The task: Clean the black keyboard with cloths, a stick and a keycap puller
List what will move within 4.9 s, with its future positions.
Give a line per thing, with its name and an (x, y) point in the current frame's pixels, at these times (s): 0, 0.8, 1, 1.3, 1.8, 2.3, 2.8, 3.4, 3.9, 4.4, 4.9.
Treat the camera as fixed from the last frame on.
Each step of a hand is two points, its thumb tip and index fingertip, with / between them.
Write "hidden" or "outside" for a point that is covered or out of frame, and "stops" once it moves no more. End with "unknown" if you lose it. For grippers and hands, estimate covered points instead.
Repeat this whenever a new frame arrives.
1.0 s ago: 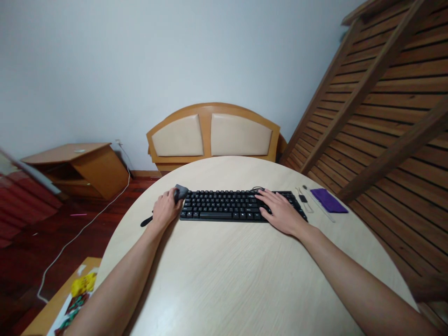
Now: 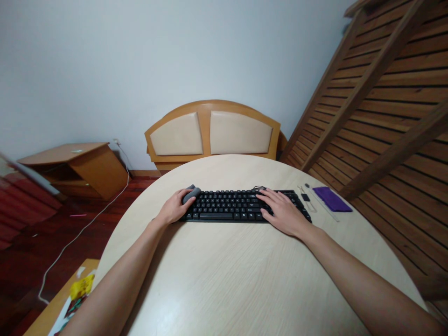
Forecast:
gray cleaning cloth with black loop: (190, 195) (184, 199) (181, 196) (189, 193) (187, 196) (184, 210) (184, 194) (182, 198) (179, 218) (197, 192) (194, 199)
left hand: (194, 197)/(194, 192) (185, 203)/(185, 197) (183, 199)/(182, 191) (191, 196)/(191, 188) (190, 202)/(190, 193) (186, 217)/(186, 207) (187, 198)/(187, 190) (185, 203)/(185, 198) (179, 221)/(179, 223) (199, 196)/(200, 191) (195, 207)/(198, 197)
right hand: (262, 209)/(256, 197) (263, 209)/(254, 196) (263, 210)/(254, 196) (263, 211)/(254, 198) (259, 225)/(254, 198) stops

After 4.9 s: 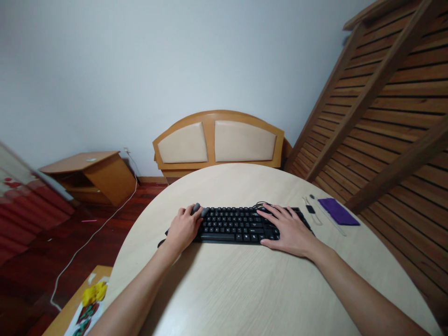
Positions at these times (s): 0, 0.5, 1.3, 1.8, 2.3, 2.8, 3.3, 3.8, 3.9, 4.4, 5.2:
gray cleaning cloth with black loop: (199, 211) (191, 204) (197, 206) (188, 213) (188, 229) (196, 224) (195, 232) (194, 238) (195, 238) (205, 227) (205, 237)
left hand: (201, 218)/(203, 209) (196, 208)/(195, 199) (199, 205)/(197, 204) (193, 195)/(193, 195) (200, 204)/(198, 204) (202, 197)/(203, 199) (210, 211)/(212, 207) (198, 212)/(196, 209) (196, 213)/(193, 208) (214, 203)/(213, 198) (212, 214)/(216, 209)

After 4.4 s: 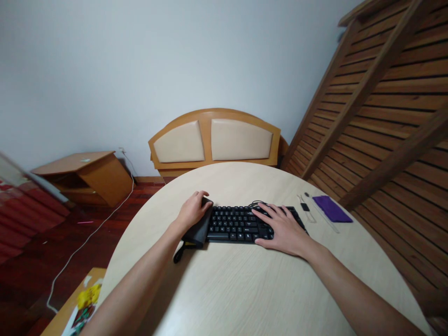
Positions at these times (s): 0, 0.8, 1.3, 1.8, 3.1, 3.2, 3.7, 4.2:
gray cleaning cloth with black loop: (199, 227) (199, 237) (189, 233) (186, 231) (184, 244) (179, 244) (213, 245) (184, 249)
left hand: (209, 203)/(208, 197) (207, 214)/(211, 208) (189, 212)/(193, 207) (189, 212)/(190, 205) (191, 219)/(194, 215) (186, 219)/(189, 214) (221, 221)/(219, 213) (189, 225)/(190, 216)

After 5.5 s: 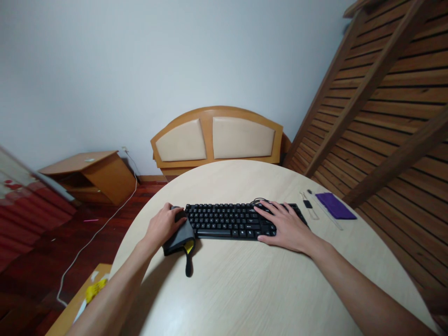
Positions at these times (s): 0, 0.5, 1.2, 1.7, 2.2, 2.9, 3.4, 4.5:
gray cleaning cloth with black loop: (181, 236) (199, 227) (207, 225) (215, 222) (217, 220) (211, 206) (234, 207) (235, 221)
left hand: (184, 217)/(183, 209) (206, 209)/(207, 203) (200, 205)/(209, 196) (194, 209)/(197, 204) (191, 213)/(194, 205) stops
right hand: (260, 237)/(254, 209) (260, 237)/(255, 209) (260, 237)/(255, 208) (225, 232)/(219, 215) (222, 233)/(205, 224) (211, 212)/(196, 209) (238, 213)/(223, 209) (237, 229)/(222, 227)

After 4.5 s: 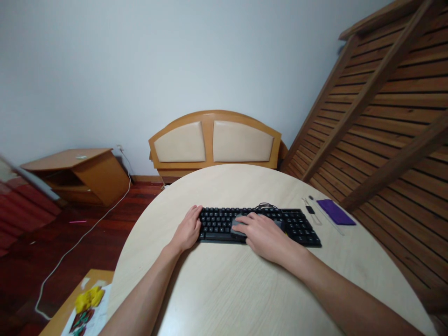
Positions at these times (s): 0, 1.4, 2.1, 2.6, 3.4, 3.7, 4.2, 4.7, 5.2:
gray cleaning cloth with black loop: (245, 226) (221, 223) (254, 228) (226, 210) (241, 208) (217, 216) (252, 218) (251, 209) (264, 225)
left hand: (198, 219)/(202, 208) (198, 219)/(203, 208) (199, 219)/(202, 208) (203, 218)/(204, 208) (201, 218)/(203, 208) (200, 219)/(202, 208) (200, 219)/(202, 208) (220, 233)/(219, 212) (224, 240)/(220, 212)
right hand: (248, 234)/(232, 231) (226, 231)/(210, 226) (263, 237)/(242, 227) (231, 218)/(217, 212) (245, 215)/(231, 207) (223, 224)/(209, 218) (262, 227)/(245, 218) (257, 218)/(242, 208) (272, 237)/(257, 225)

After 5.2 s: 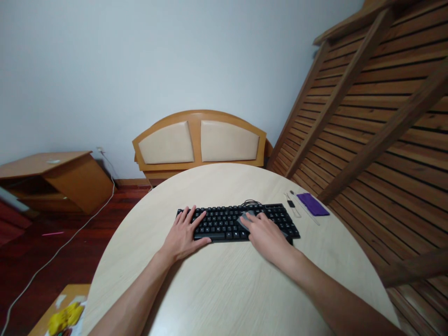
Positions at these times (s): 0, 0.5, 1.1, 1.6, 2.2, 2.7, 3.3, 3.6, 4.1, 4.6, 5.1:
gray cleaning cloth with black loop: (247, 221) (236, 209) (245, 237) (233, 239) (254, 235) (216, 222) (238, 230) (211, 209) (233, 209) (249, 214) (208, 218)
right hand: (255, 232)/(241, 221) (241, 218)/(228, 206) (252, 247)/(234, 235) (239, 246)/(222, 244) (265, 245)/(243, 234) (222, 232)/(207, 225) (243, 234)/(228, 228) (218, 217)/(204, 210) (239, 216)/(226, 211) (256, 219)/(244, 215) (215, 226)/(202, 219)

